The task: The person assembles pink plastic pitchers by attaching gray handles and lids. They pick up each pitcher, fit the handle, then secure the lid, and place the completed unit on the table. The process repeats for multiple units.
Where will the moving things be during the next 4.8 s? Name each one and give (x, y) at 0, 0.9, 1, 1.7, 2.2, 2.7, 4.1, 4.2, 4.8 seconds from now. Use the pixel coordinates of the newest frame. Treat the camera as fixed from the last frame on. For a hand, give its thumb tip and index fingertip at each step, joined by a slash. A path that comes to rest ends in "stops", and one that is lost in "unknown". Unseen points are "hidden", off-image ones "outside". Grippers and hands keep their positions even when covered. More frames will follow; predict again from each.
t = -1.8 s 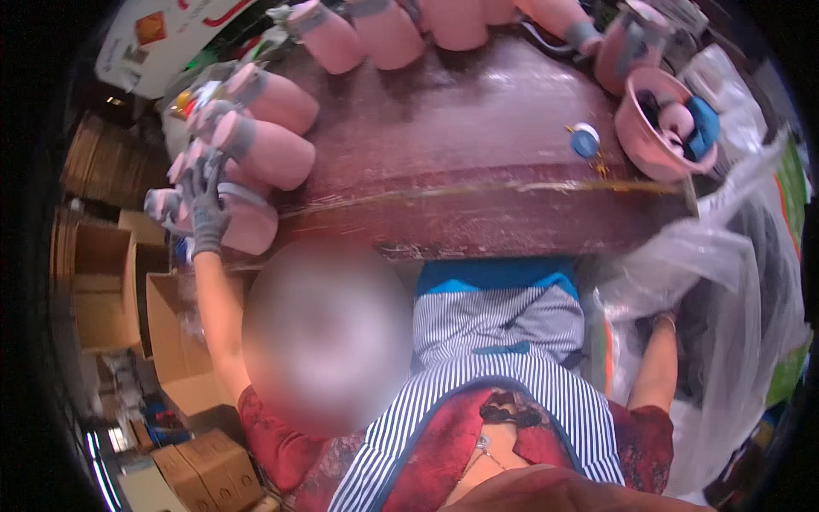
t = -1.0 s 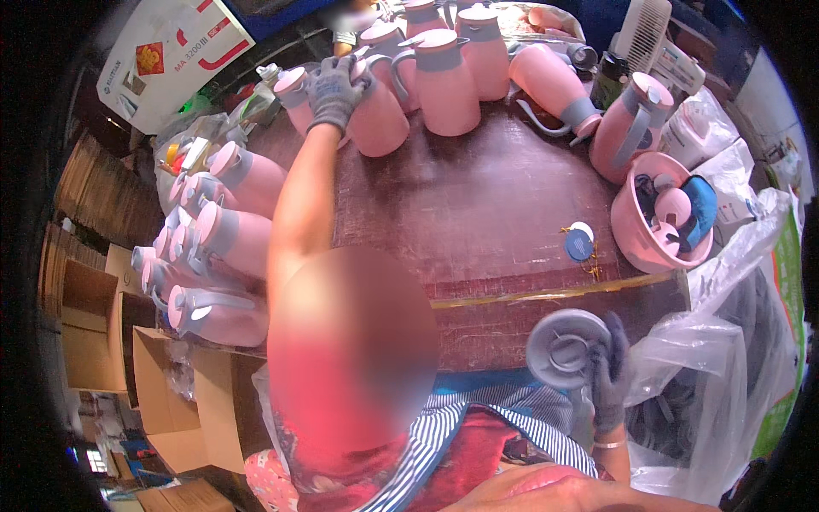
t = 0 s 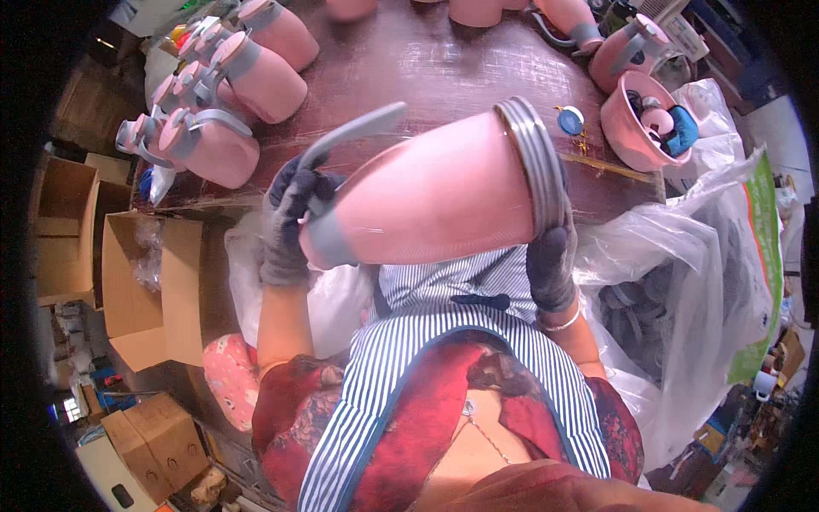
pink pitcher with gray handle: (429, 192) (470, 221) (461, 209) (465, 230) (474, 270) (465, 238) (455, 227) stops
round gray pitcher base: (535, 166) (584, 228) (580, 217) (561, 229) hidden hidden hidden hidden hidden
round tag with gold string: (569, 122) (569, 122) (569, 122) (569, 122) (569, 122) (570, 117) (510, 219) (504, 213) (496, 213)
left hand: (304, 172)/(318, 152) (340, 154)/(364, 143) (339, 151)/(361, 140) (357, 182)/(372, 166) (434, 310)/(478, 290) (465, 217)/(501, 206) (412, 217)/(435, 217) (408, 204)/(435, 205) (477, 230)/(508, 196)
right hand: (557, 230)/(543, 167) (587, 311)/(574, 228) (608, 323)/(608, 209) (589, 267)/(560, 202) (527, 226)/(506, 229) (565, 118)/(572, 110) (539, 220)/(530, 209) (531, 217)/(526, 201) (498, 211)/(512, 178)

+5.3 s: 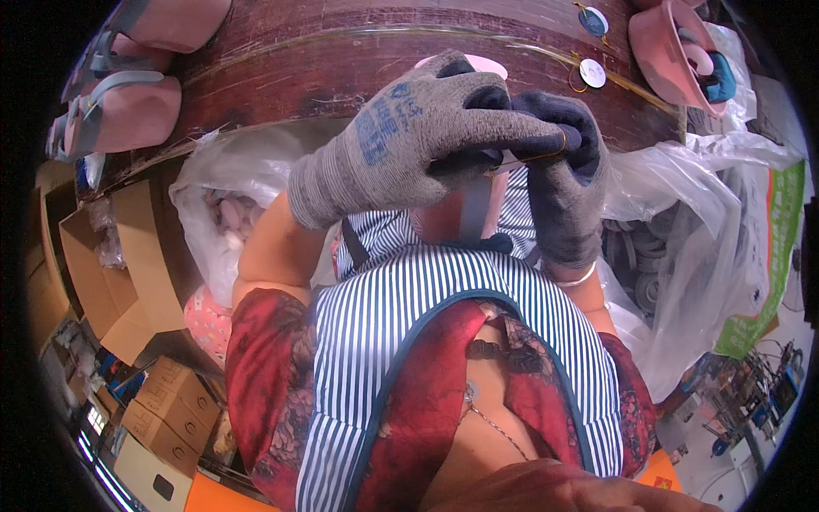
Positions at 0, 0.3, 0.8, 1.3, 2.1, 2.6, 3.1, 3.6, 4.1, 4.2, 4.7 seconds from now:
pink pitcher with gray handle: (458, 205) (458, 205) (457, 156) (365, 133) (160, 66) (149, 27) (141, 31) stops
pink pitcher with gray handle: hidden hidden hidden outside outside outside outside outside (400, 123) (395, 139) (445, 147)
round gray pitcher base: hidden hidden hidden hidden hidden hidden (533, 69) (529, 81) (582, 128) (593, 181) (628, 228)
round tag with gold string: (509, 161) (466, 125) hidden hidden hidden hidden hidden hidden hidden hidden hidden
left hand: (486, 161)/(548, 140) (437, 125)/(459, 65) (380, 126)/(364, 95) (278, 103)/(311, 61) (157, 66)/(167, 40) (137, 45)/(140, 27) unknown
right hand: (525, 143)/(530, 103) (512, 164)/(517, 139) (444, 198)/(459, 138) (633, 217)/(639, 211) (648, 237)/(661, 239) (654, 214)/(676, 201) (493, 114)/(514, 71) (491, 111)/(518, 70) (593, 218)/(604, 98) (564, 286)/(603, 150) (630, 311)/(617, 174)

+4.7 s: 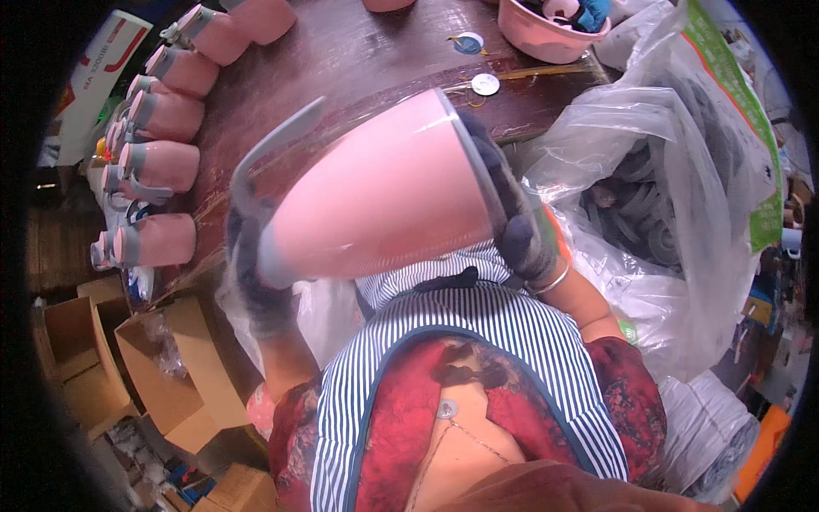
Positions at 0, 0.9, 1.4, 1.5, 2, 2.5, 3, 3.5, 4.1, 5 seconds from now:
pink pitcher with gray handle: (377, 195) (398, 201) (386, 201) (381, 202) (398, 194) (387, 215) (388, 218) (394, 196) stops
round gray pitcher base: (473, 164) (479, 158) (458, 148) (454, 159) (497, 136) (459, 186) hidden hidden hidden hidden
round tag with gold string: (485, 84) (485, 84) (485, 84) (485, 84) (485, 84) (485, 84) (481, 85) (474, 160) (439, 184) (428, 178)
left hand: (245, 228)/(252, 201) (305, 234)/(306, 217) (283, 225)/(300, 213) (286, 222)/(304, 210) (304, 241)/(293, 212) (300, 226)/(305, 215) (369, 179)/(391, 153) (392, 195)/(360, 161) (402, 207)/(399, 188) (406, 209)/(392, 187)
right hand: (519, 226)/(456, 136) (491, 224)/(476, 147) (486, 213)/(467, 129) (488, 235)/(464, 139) (523, 170)/(472, 155) (489, 216)/(455, 147) (484, 115)/(485, 80) (481, 159)/(473, 147) (445, 201)/(434, 175) (435, 196)/(432, 158)

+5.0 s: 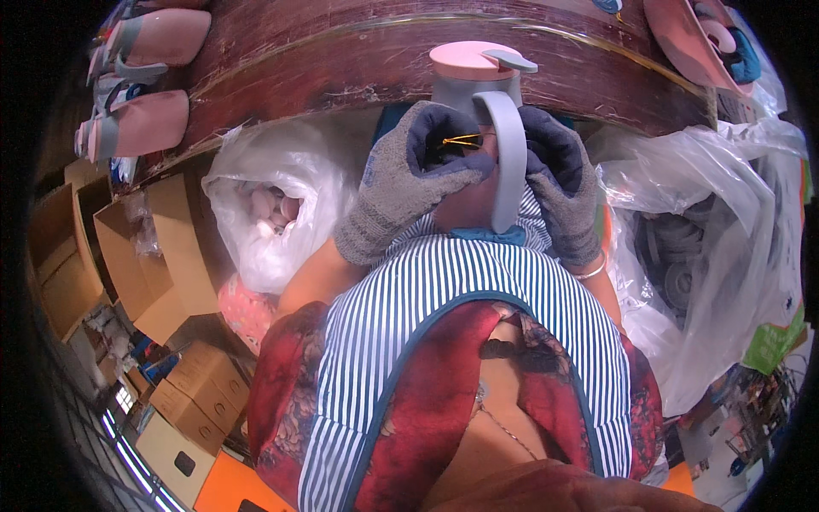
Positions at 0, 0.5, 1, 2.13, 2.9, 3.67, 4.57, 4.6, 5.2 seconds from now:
pink pitcher with gray handle: (476, 141) (476, 141) (476, 141) (464, 141) (277, 115) (153, 100) stops
round gray pitcher base: hidden hidden hidden hidden hidden (610, 117) (594, 87) stops
round tag with gold string: (527, 143) (527, 144) (556, 129) (409, 75) hidden hidden hidden hidden hidden
left hand: (481, 165)/(469, 127) (477, 145)/(462, 110) (374, 103)/(425, 70) (405, 60)/(377, 32) (181, 137)/(165, 111) (159, 49)/(154, 25) unknown
right hand: (520, 163)/(531, 113) (508, 172)/(520, 119) (568, 142)/(582, 85) (468, 194)/(466, 133) (650, 202)/(657, 202) (645, 137)/(669, 108) (556, 122)/(591, 73) (553, 116)/(591, 68) (554, 112)/(580, 70)

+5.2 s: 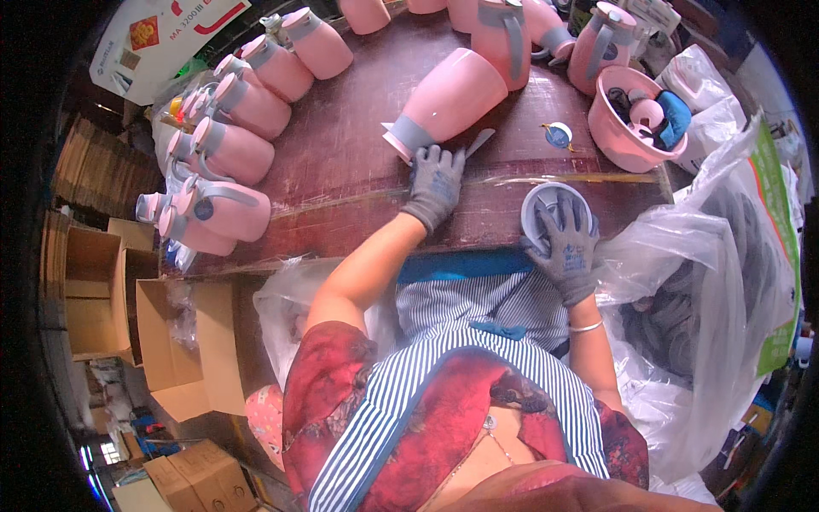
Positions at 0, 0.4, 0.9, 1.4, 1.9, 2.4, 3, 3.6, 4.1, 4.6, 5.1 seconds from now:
pink pitcher with gray handle: (448, 102) (445, 267) (440, 309) (456, 305) (470, 295) (468, 279) (493, 294) (465, 264) (457, 278) (470, 279) (470, 279)
round gray pitcher base: (554, 218) (569, 216) (550, 299) (563, 298) (571, 287) hidden hidden hidden hidden hidden hidden
round tag with gold string: (558, 134) (558, 134) (558, 134) (558, 134) (558, 134) (558, 134) (558, 134) (543, 137) (547, 214) (482, 280) (497, 272)
left hand: (456, 179)/(458, 149) (331, 220)/(323, 192) (331, 261)/(326, 229) (372, 235)/(381, 212) (382, 225)/(392, 201) (427, 301)/(449, 286) (458, 273)/(472, 270) (441, 280)/(456, 274) (444, 287)/(414, 250) (462, 292)/(460, 264) (408, 266)/(428, 255)
right hand: (531, 244)/(545, 205) (570, 259)/(583, 218) (562, 382)/(561, 275) (565, 385)/(551, 277) (567, 358)/(565, 280) (516, 314)/(544, 258) (657, 295)/(665, 292) (540, 138)/(545, 134) (555, 210)/(550, 195) (485, 286)/(482, 261) (515, 283)/(512, 245)

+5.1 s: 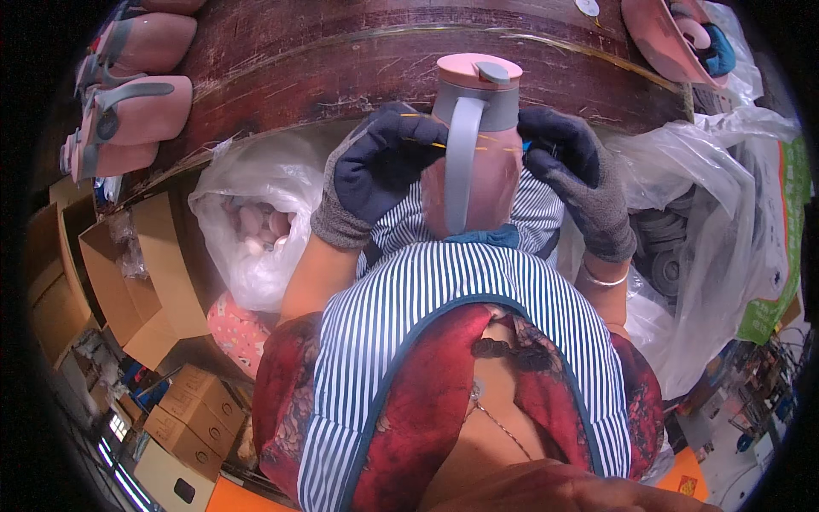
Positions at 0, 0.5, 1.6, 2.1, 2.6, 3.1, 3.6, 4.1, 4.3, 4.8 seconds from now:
pink pitcher with gray handle: (472, 151) (472, 151) (437, 142) (189, 23) (171, 26) stops
pink pitcher with gray handle: outside outside outside outside hidden outside (331, 78) (385, 140) (410, 143) (448, 169)
round gray pitcher base: hidden hidden hidden hidden hidden hidden (664, 222) (545, 163) (567, 161) (584, 211)
round tag with gold string: (527, 148) (480, 87) hidden hidden hidden hidden hidden hidden hidden hidden
left hand: (385, 129)/(416, 114) (491, 142)/(487, 45) (437, 195)/(427, 157) (190, 34)/(178, 36) unknown
right hand: (537, 165)/(535, 113) (490, 104)/(507, 54) (484, 165)/(506, 109) (568, 95)/(572, 69) (585, 23)/(606, 7) (656, 219)/(670, 221) (680, 242)/(704, 228) (514, 189)/(534, 148) (548, 190)/(571, 133) (551, 301)/(583, 171)

